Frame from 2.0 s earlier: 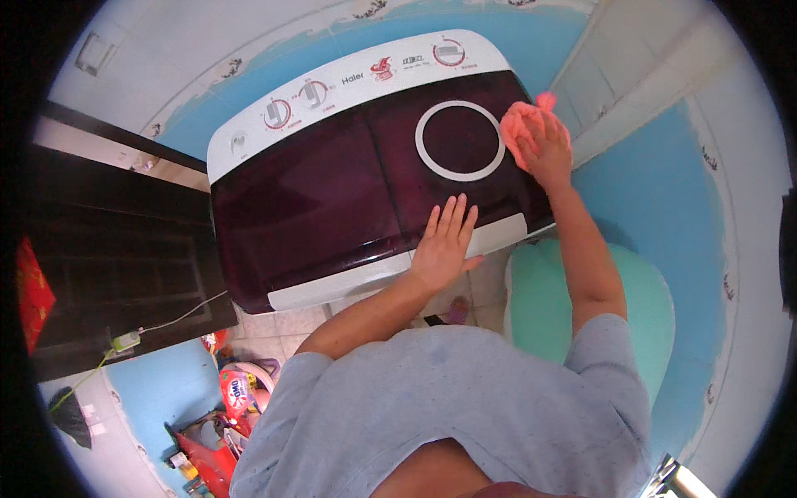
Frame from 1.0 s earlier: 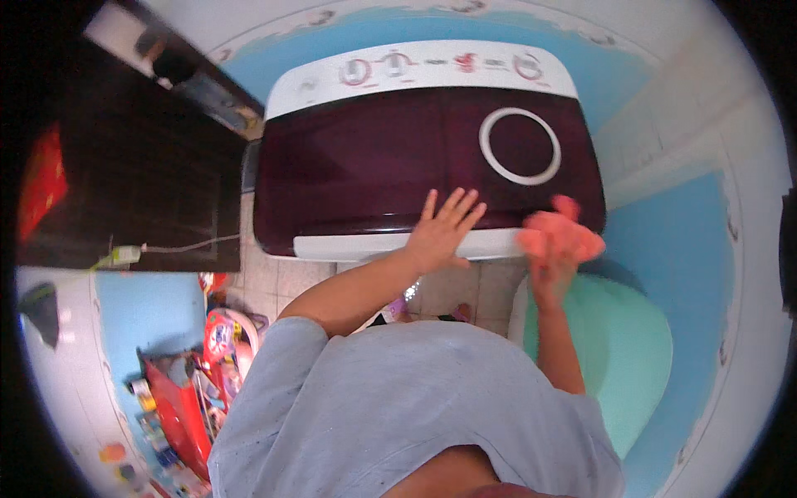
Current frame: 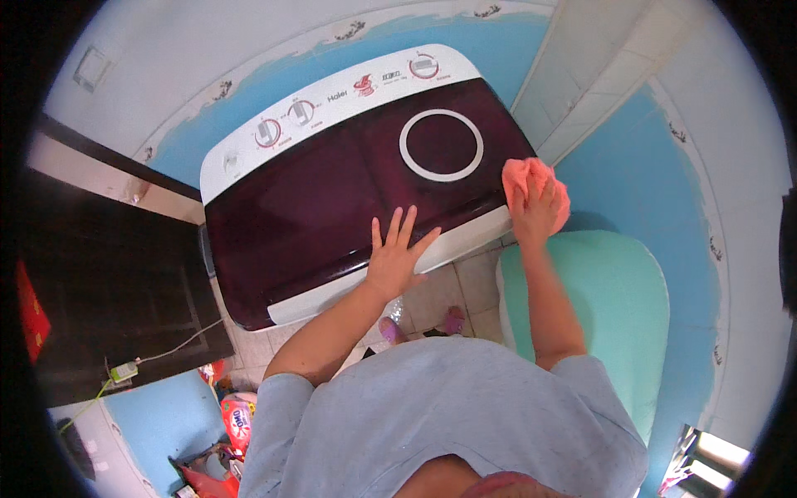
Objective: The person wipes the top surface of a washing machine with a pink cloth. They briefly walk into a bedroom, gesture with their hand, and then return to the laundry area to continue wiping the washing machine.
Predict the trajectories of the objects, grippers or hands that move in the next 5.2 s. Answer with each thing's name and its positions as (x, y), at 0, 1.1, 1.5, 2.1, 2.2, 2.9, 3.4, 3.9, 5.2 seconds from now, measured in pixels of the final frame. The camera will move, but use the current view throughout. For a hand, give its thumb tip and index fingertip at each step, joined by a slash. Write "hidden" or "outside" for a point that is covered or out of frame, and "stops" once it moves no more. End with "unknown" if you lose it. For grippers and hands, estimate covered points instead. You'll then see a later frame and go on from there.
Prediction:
pink cloth: (536, 190) (480, 83) (527, 168) (372, 81) (367, 88) (443, 49) (412, 109) (346, 170) (484, 198)
left hand: (422, 280)/(438, 228) (451, 272)/(462, 227) (452, 269)/(462, 224) (457, 270)/(466, 225) (459, 270)/(467, 225) (459, 271)/(469, 225) (459, 271)/(467, 224) (455, 273)/(460, 233) (428, 272)/(427, 214)
right hand: (520, 188)/(534, 171) (476, 85)/(486, 73) (504, 166)/(511, 144) (345, 100)/(339, 75) (343, 115)/(333, 91) (420, 58)/(423, 58) (395, 129)/(391, 118) (341, 195)/(328, 186) (443, 228)/(451, 215)

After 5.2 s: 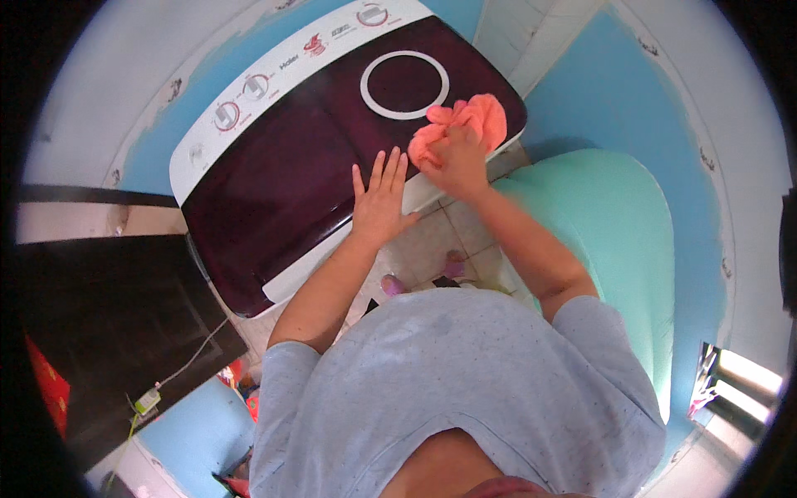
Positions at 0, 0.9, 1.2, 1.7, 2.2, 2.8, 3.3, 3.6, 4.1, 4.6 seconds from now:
pink cloth: (458, 129) (334, 275) (459, 177) (400, 232) (439, 123) (441, 120) (446, 117) (446, 113) (419, 134) (449, 133)
right hand: (422, 167)/(428, 152) (358, 243)/(345, 247) (465, 174)/(460, 168) (422, 219)/(411, 215) (421, 138)/(421, 116) (424, 144)/(424, 117) (432, 137)/(431, 114) (434, 131)/(432, 111) (400, 148)/(401, 118) (434, 139)/(437, 116)

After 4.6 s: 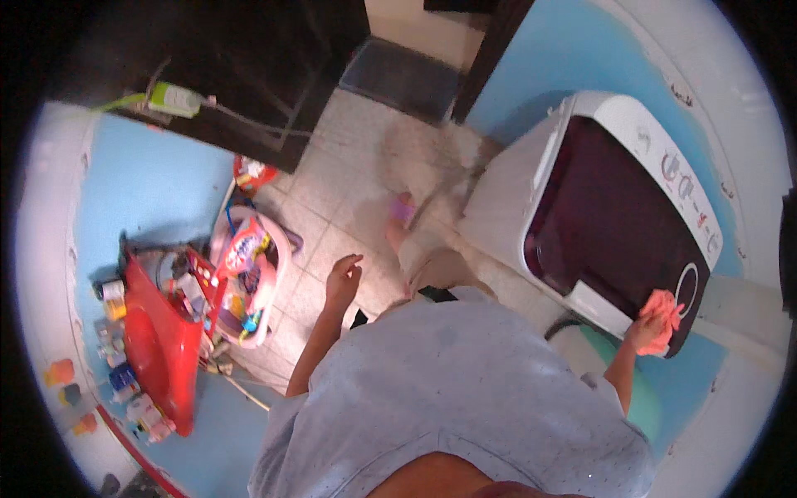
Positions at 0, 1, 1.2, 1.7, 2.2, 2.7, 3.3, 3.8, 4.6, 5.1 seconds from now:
pink cloth: (658, 321) (474, 35) outside outside outside outside outside outside outside outside
left hand: (358, 268)/(359, 256) (410, 26)/(416, 33) outside outside outside outside outside outside outside outside
right hand: (651, 313)/(664, 308) (487, 34)/(484, 36) outside outside outside outside outside outside outside outside

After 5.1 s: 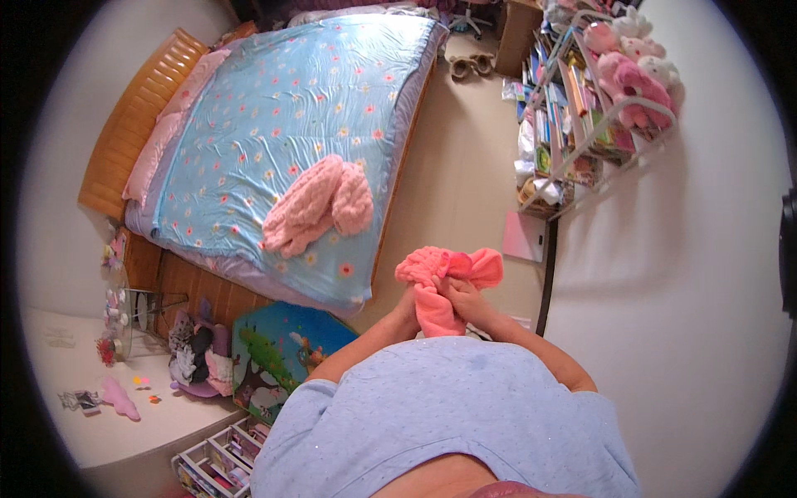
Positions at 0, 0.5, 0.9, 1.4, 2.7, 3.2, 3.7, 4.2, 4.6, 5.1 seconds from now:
pink cloth: (442, 281) (408, 130) (385, 99) (376, 54) (410, 33) (403, 29) (407, 26) (409, 34) stops
left hand: (434, 268)/(452, 269) (391, 112)/(407, 112) (368, 88)/(381, 88) (360, 49)/(370, 48) (397, 31)/(402, 31) (392, 24)/(398, 24) (393, 23)/(398, 23) (398, 32)/(401, 33) (407, 41)/(408, 42) (403, 36)/(404, 37)
right hand: (434, 283)/(427, 289) (495, 148)/(490, 153) (480, 89)/(478, 92) (494, 90)/(496, 94) outside outside outside outside outside outside

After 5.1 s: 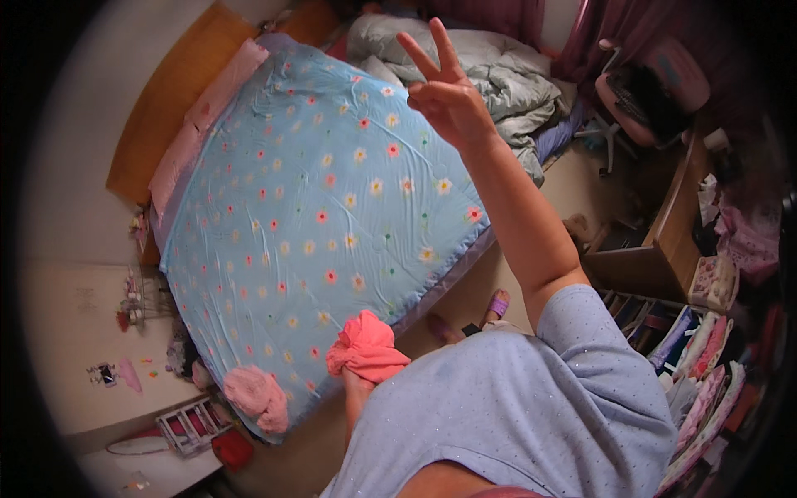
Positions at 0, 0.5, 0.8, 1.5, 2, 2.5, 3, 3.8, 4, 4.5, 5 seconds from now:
pink cloth: (366, 347) (367, 360) (364, 375) hidden hidden hidden hidden outside outside outside outside
left hand: (352, 344)/(362, 333) (351, 357)/(360, 344) (348, 370)/(355, 357) unknown
right hand: (415, 97)/(433, 27) (403, 96)/(412, 30) (392, 86)/(394, 32) (405, 378)/(389, 375) (287, 178)/(287, 130) (311, 327)/(306, 316) (300, 489)/(307, 484) outside outside outside outside

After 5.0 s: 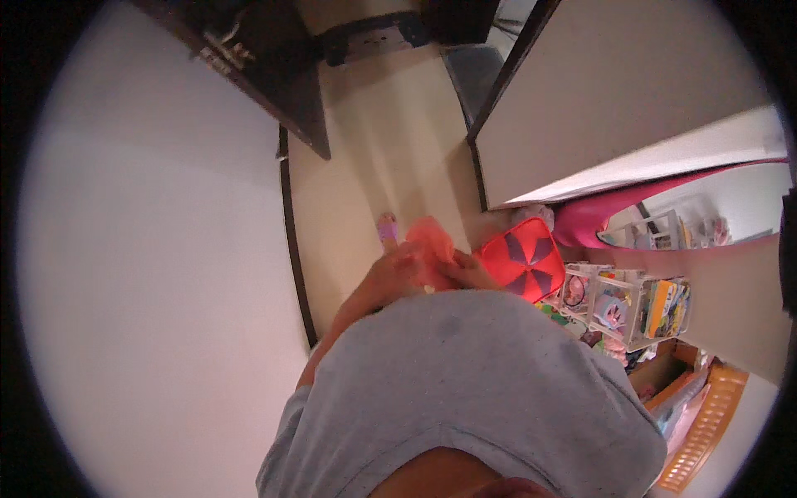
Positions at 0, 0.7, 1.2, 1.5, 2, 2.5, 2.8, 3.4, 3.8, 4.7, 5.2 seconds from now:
pink cloth: (428, 253) (453, 69) (485, 33) (494, 49) (528, 35) (558, 0) outside outside outside outside outside
left hand: (421, 262)/(422, 244) (372, 27)/(376, 29) outside outside outside outside outside outside outside stops
right hand: (439, 252)/(431, 244) (459, 56)/(454, 58) (500, 39)/(506, 43) (483, 50)/(488, 57) (518, 32)/(519, 37) outside/(550, 1) outside outside outside outside outside

